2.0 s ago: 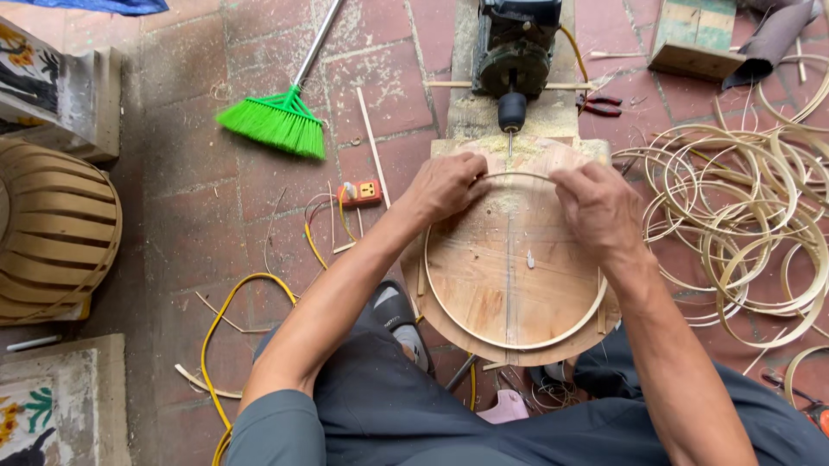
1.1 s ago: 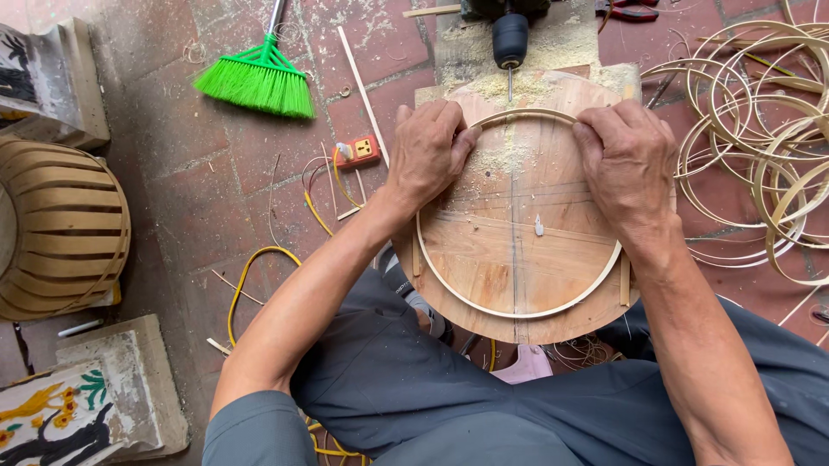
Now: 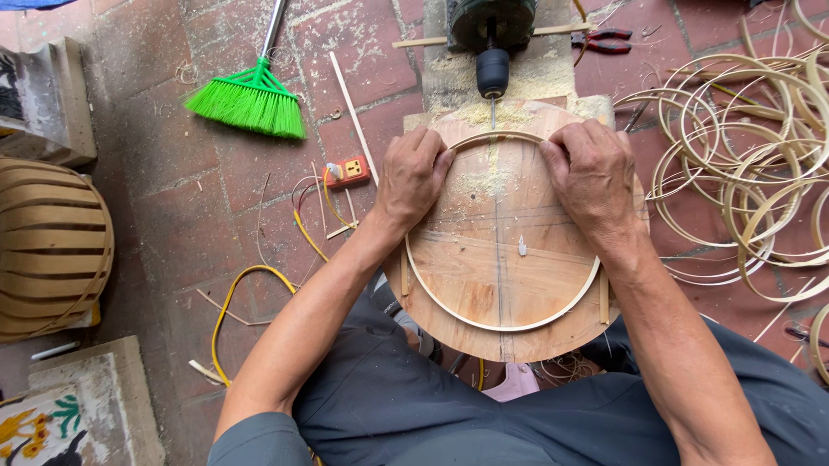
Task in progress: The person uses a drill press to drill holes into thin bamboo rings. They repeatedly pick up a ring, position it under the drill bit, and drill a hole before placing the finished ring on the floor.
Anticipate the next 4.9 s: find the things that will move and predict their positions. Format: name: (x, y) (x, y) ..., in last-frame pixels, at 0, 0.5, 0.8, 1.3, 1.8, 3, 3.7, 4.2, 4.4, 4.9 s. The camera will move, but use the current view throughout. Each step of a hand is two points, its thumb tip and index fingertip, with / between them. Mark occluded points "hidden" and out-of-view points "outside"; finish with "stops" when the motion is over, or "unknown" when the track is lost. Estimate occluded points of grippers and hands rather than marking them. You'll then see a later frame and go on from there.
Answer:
left hand: (452, 154)/(437, 155) (458, 151)/(445, 152) (454, 146)/(443, 147) (455, 145)/(441, 148) (458, 145)/(444, 149) (439, 185)/(427, 185) (470, 158)/(450, 151) (461, 156)/(443, 156) stops
right hand: (540, 147)/(553, 151) (549, 140)/(563, 144) (546, 136)/(561, 139) (546, 130)/(560, 135) (549, 132)/(563, 136) (586, 204)/(604, 176) (553, 153)/(556, 147) (555, 154)/(567, 158) (553, 151)/(563, 151) (551, 145)/(565, 148)

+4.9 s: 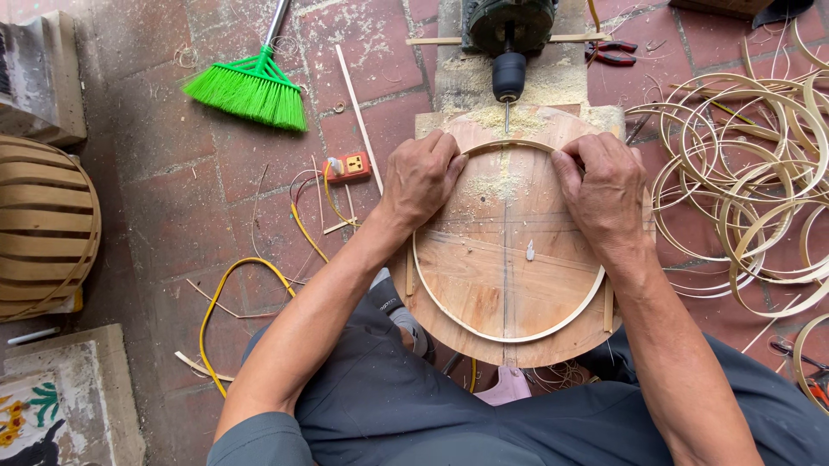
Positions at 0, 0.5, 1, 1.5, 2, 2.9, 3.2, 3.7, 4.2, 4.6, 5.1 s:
thin bamboo ring: (509, 241) (510, 238) (510, 235) (509, 237) (509, 237) (513, 254) (521, 268) (511, 240) (507, 236) stops
left hand: (465, 159)/(450, 157) (463, 156)/(446, 157) (461, 156)/(446, 154) (458, 158)/(445, 157) (459, 156)/(444, 156) (457, 165)/(443, 165) (468, 179)/(450, 161) (460, 165)/(447, 160) (454, 160)/(441, 156) stops
right hand: (554, 154)/(568, 159) (551, 150)/(564, 155) (551, 145)/(566, 153) (548, 147)/(562, 154) (549, 145)/(562, 150) (561, 176)/(580, 148) (577, 196)/(585, 186) (571, 166)/(580, 170) (558, 160)/(571, 162) (553, 158)/(568, 163) (553, 153)/(567, 158)

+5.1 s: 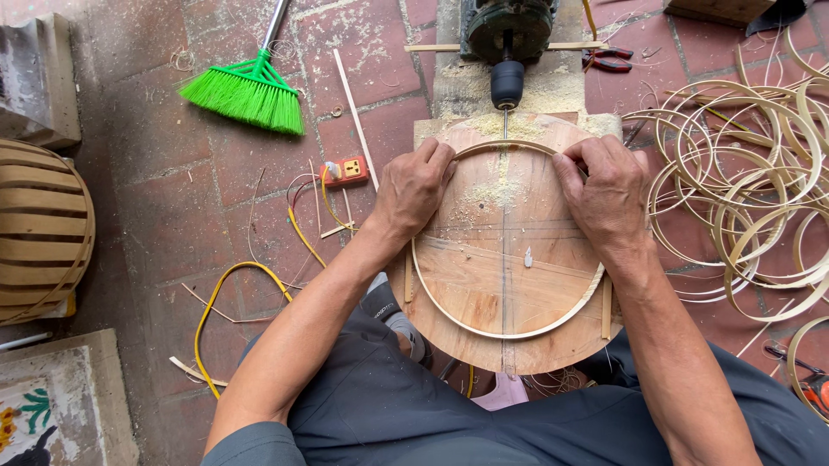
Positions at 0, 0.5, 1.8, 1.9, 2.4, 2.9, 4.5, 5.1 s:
thin bamboo ring: (508, 238) (509, 238) (504, 264) (504, 268) (570, 299) (634, 358) outside outside
left hand: (455, 163)/(446, 157) (453, 157)/(443, 159) (453, 170)/(442, 172) (452, 176)/(441, 177) (519, 219)/(515, 212) (606, 270)/(617, 247) unknown
right hand: (555, 158)/(569, 162) (555, 156)/(567, 162) (570, 192)/(584, 177) (597, 215)/(608, 192) (700, 270)/(678, 259) (793, 283)/(710, 272) outside outside

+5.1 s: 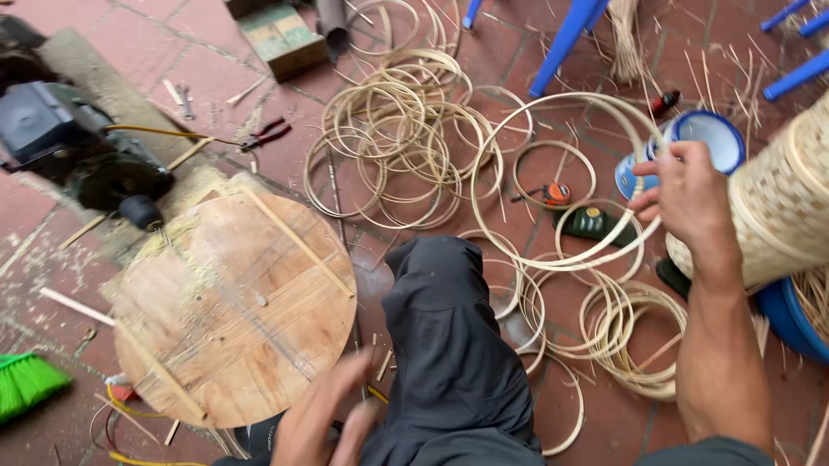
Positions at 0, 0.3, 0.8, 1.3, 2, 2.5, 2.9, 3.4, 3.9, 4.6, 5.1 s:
thin bamboo ring: (570, 181) (566, 177) (512, 300) hidden hidden hidden hidden hidden hidden hidden hidden
thin bamboo ring: (561, 179) (535, 179) (353, 213) (305, 249) (258, 275) (259, 273) (259, 272) (259, 269) (288, 280) (262, 282) (263, 282)
left hand: (372, 388)/(360, 336) (513, 283)/(512, 249) (320, 274)/(333, 264) (318, 343)/(295, 310) (180, 252)/(165, 248) (182, 247)/(170, 248) (182, 244)/(170, 248) (181, 238)/(170, 247) (197, 274)/(183, 284) (182, 267)/(163, 273) (182, 269)/(165, 277)
right hand: (663, 153)/(661, 157) (635, 157)/(623, 161) (557, 207)/(544, 200) (318, 230)/(310, 221) (224, 210)/(229, 202) (226, 202)/(238, 196) (227, 203)/(239, 197) (228, 200)/(243, 197) (276, 206)/(275, 195) (242, 216)/(245, 209) (239, 216)/(249, 211)

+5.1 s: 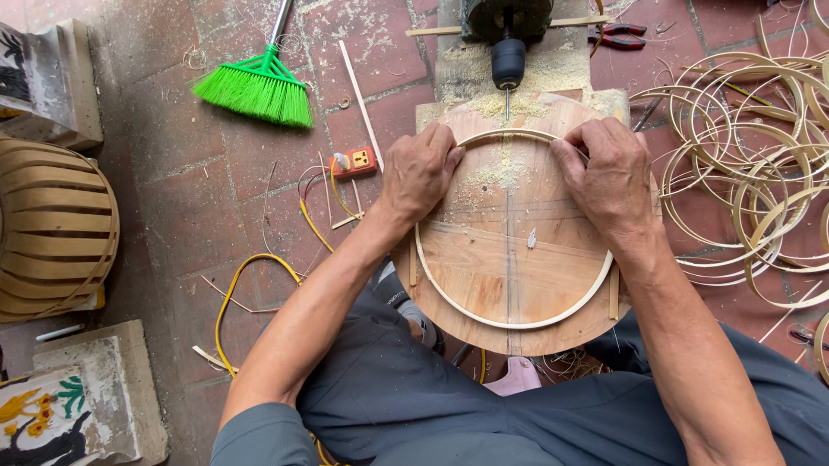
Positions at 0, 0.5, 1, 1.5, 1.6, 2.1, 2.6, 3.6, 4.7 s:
left hand: (462, 151)/(446, 148) (461, 151)/(446, 150) (465, 147)/(449, 144) (462, 150)/(446, 147) (462, 150)/(446, 147) (461, 155)/(446, 151) (461, 151)/(446, 147) (485, 158)/(466, 139) (468, 141)/(454, 140)
right hand: (554, 146)/(570, 150) (553, 143)/(570, 146) (558, 136)/(575, 138) (554, 137)/(575, 142) (554, 137)/(574, 143) (552, 138)/(572, 143) (552, 134)/(571, 137) (571, 153)/(582, 141) (577, 150)/(595, 159)

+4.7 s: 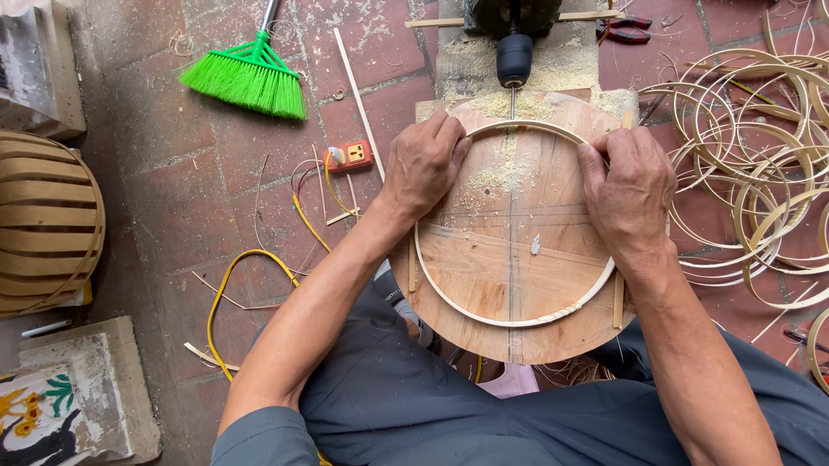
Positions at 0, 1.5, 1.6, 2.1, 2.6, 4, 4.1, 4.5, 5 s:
thin bamboo ring: (514, 223) (535, 228) (530, 235) (520, 227) (515, 224) (516, 212) (515, 209) (561, 234) (697, 386)
left hand: (469, 139)/(455, 138) (449, 168)/(436, 152) (460, 171)/(437, 148) (478, 140)/(463, 140) (476, 137)/(459, 135) (476, 117)/(459, 114) (479, 109)/(461, 107) (489, 136)/(469, 120) (381, 171)/(378, 158)
right hand: (581, 149)/(599, 159) (617, 210)/(639, 187) (603, 186)/(623, 172) (596, 165)/(602, 155) (590, 159)/(601, 164) (584, 136)/(597, 142) (581, 128)/(594, 135) (667, 147)/(682, 152) (708, 375)/(762, 380)

